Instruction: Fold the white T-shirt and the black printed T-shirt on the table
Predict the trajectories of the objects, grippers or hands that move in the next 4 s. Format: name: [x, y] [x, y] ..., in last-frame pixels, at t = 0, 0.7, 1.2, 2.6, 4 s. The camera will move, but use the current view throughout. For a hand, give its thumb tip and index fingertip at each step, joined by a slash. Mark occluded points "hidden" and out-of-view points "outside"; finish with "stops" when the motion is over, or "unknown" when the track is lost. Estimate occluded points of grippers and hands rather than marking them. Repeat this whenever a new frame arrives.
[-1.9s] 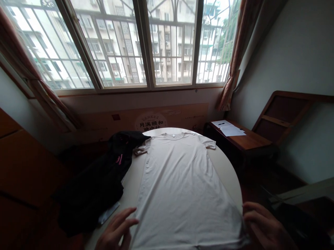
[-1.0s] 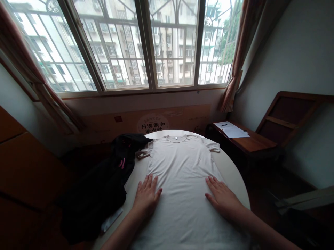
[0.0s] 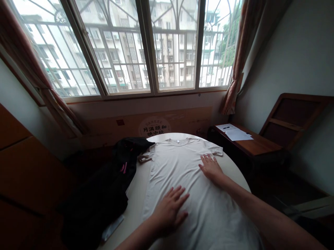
left hand: [187, 214]/[190, 194] [168, 174]/[167, 165] [170, 240]/[174, 210] outside [158, 182]/[159, 172]
right hand: [199, 165]/[201, 157] outside [192, 212]/[181, 191] [204, 194]/[194, 184] [164, 234]/[154, 233]

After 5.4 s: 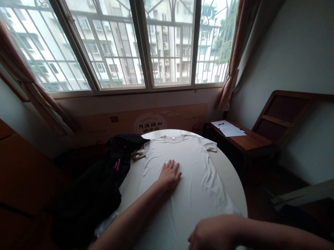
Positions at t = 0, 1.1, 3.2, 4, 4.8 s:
white T-shirt: [181, 182] [182, 181] [179, 181] [178, 180] [178, 174]
left hand: [181, 174]/[179, 164] [166, 170]/[163, 161] [137, 161]/[142, 162] [138, 150]/[139, 145] [135, 152]/[135, 144]

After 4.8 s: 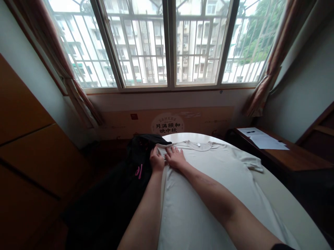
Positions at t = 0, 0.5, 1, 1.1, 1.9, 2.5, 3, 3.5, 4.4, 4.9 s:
white T-shirt: [208, 190] [209, 187] [209, 185] [210, 186] [207, 185] stops
left hand: [158, 154]/[158, 144] [164, 155]/[166, 142] [176, 161]/[177, 151] [176, 164]/[177, 154] [170, 161]/[173, 156] [170, 161]/[174, 157] [172, 160]/[174, 158] [175, 162]/[175, 157] [169, 160]/[170, 159] [166, 159]/[169, 157]
right hand: [166, 154]/[167, 147] [178, 144]/[174, 145] [180, 150]/[178, 145] [182, 150]/[179, 146] unknown

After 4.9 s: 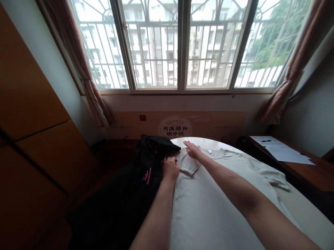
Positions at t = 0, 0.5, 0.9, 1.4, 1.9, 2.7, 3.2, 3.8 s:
white T-shirt: [220, 196] [221, 198] [228, 211] [250, 232] [247, 236] outside outside outside
left hand: [175, 163]/[178, 162] [190, 173]/[191, 165] [197, 174]/[193, 161] outside outside outside outside outside
right hand: [186, 148]/[183, 143] [211, 195]/[202, 181] [272, 231]/[259, 205] [295, 239]/[284, 213] outside unknown

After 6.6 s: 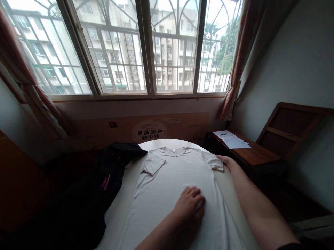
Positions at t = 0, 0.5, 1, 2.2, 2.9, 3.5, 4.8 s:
white T-shirt: [176, 194] [177, 193] [176, 193] [176, 194] [179, 189] [178, 186] [179, 190]
left hand: [204, 211]/[206, 202] [204, 212]/[206, 202] [204, 212]/[206, 202] [204, 207]/[206, 196] [199, 152]/[195, 150] [202, 148]/[199, 147] [190, 157]/[192, 158]

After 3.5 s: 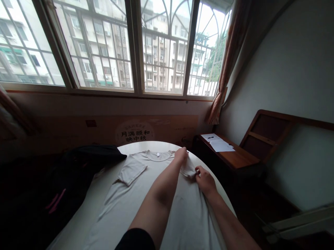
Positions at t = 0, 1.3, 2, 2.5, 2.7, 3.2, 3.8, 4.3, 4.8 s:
white T-shirt: [160, 199] [160, 204] [159, 203] [158, 202] [158, 205] [158, 210] [156, 208] [156, 210] outside
left hand: [189, 154]/[186, 152] [175, 163]/[177, 165] [192, 190]/[195, 185] [192, 193]/[191, 192] [191, 195]/[189, 195] [143, 167]/[142, 161] [141, 171]/[141, 163] [147, 177]/[149, 166] [89, 218]/[93, 207]
right hand: [199, 175]/[194, 171] [191, 178]/[188, 179] [187, 165]/[183, 161] [181, 160]/[182, 153] [181, 160]/[181, 153] [189, 160]/[191, 152] [175, 173]/[175, 164] [173, 176]/[174, 165] [180, 206]/[176, 192]

